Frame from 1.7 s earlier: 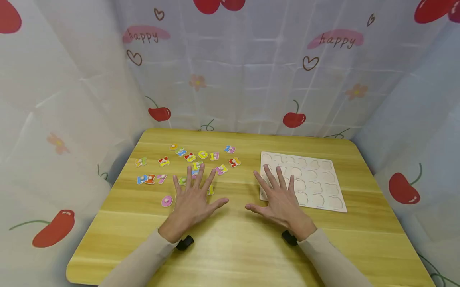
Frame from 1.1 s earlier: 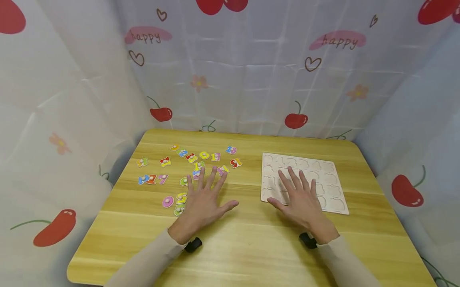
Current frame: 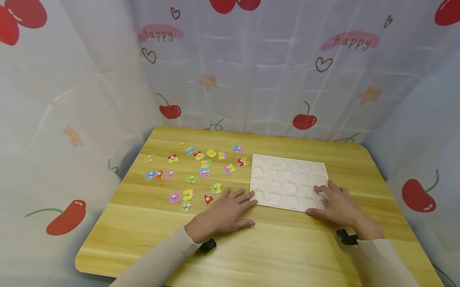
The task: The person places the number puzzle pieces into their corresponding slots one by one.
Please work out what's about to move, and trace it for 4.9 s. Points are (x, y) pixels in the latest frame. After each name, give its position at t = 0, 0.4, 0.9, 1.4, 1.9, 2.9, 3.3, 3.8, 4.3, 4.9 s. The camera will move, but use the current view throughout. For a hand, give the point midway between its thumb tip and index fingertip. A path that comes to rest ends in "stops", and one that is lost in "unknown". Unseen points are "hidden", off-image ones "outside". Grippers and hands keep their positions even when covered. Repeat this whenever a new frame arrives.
wooden puzzle board: (289, 183) (277, 181) (271, 181) stops
pink number 0 piece: (175, 198) (175, 198) (175, 198) (175, 197) (176, 196) (194, 181) (218, 170) (240, 161) (243, 159) (242, 159)
left hand: (258, 212) (246, 210) (217, 195) (179, 182) (181, 194) (197, 182) (221, 171) (242, 163) (246, 160) (245, 159)
right hand: (313, 200) (300, 198) stops

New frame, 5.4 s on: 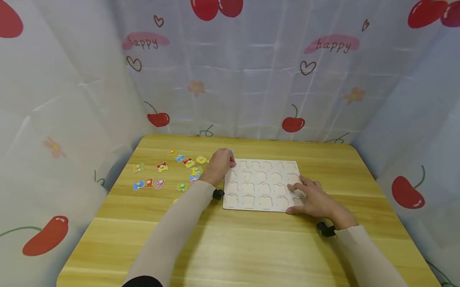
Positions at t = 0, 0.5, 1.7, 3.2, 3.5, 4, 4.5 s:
orange number 1 piece: (149, 183) (149, 183) hidden (172, 168) (197, 164) (232, 165) (243, 165)
left hand: (236, 164) (238, 165) (170, 170) (176, 167) (202, 164) (237, 162) (246, 164)

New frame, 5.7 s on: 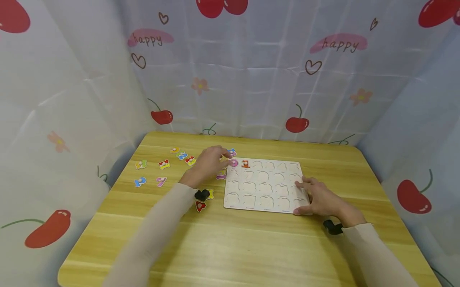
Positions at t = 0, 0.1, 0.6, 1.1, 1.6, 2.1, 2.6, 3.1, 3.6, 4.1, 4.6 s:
blue number 2 piece: (140, 182) (140, 182) (140, 182) (140, 182) (141, 182) (145, 179) (163, 171) (200, 166) (236, 164) (256, 165) (259, 165)
left hand: (233, 161) (226, 161) (176, 167) (147, 178) (144, 182) (148, 179) (165, 171) (202, 165) (239, 163) (259, 163) (261, 164)

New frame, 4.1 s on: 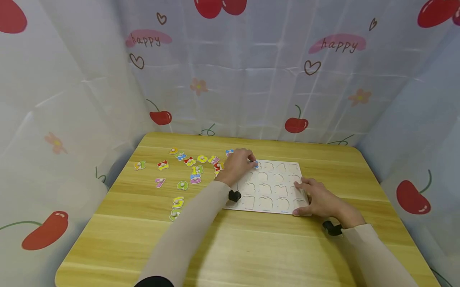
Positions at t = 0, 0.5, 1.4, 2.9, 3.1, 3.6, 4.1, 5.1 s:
green number 3 piece: (175, 215) (175, 215) (175, 215) (178, 211) (176, 211) (179, 209) (197, 190) (258, 166)
left hand: (258, 164) (260, 165) (257, 162) (184, 213) (183, 209) (180, 208) (198, 189) (259, 165)

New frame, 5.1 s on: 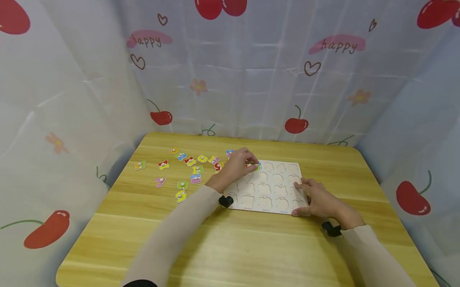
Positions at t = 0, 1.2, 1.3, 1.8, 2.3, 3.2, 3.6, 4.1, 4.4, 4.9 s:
green number 3 piece: (258, 167) (269, 167) stops
red number 4 piece: hidden hidden hidden hidden hidden (200, 207) (200, 206) (201, 207) (202, 207) (214, 194)
left hand: (259, 166) (273, 166) (273, 166) (272, 165) (254, 159) (205, 203) (201, 210) (201, 209) (202, 208) (214, 195)

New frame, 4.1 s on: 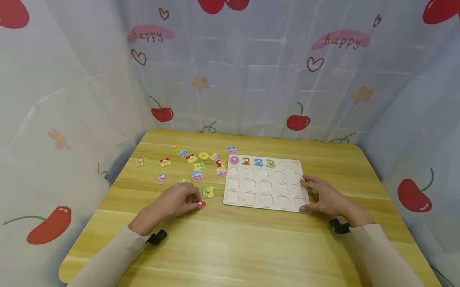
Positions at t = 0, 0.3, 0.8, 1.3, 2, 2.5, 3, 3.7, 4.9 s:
red number 4 piece: (202, 204) (203, 204) (215, 191) (227, 180) (266, 165) (278, 163) (282, 165) stops
left hand: (202, 206) (203, 204) (215, 192) (228, 181) (268, 165) (280, 162) (284, 164) stops

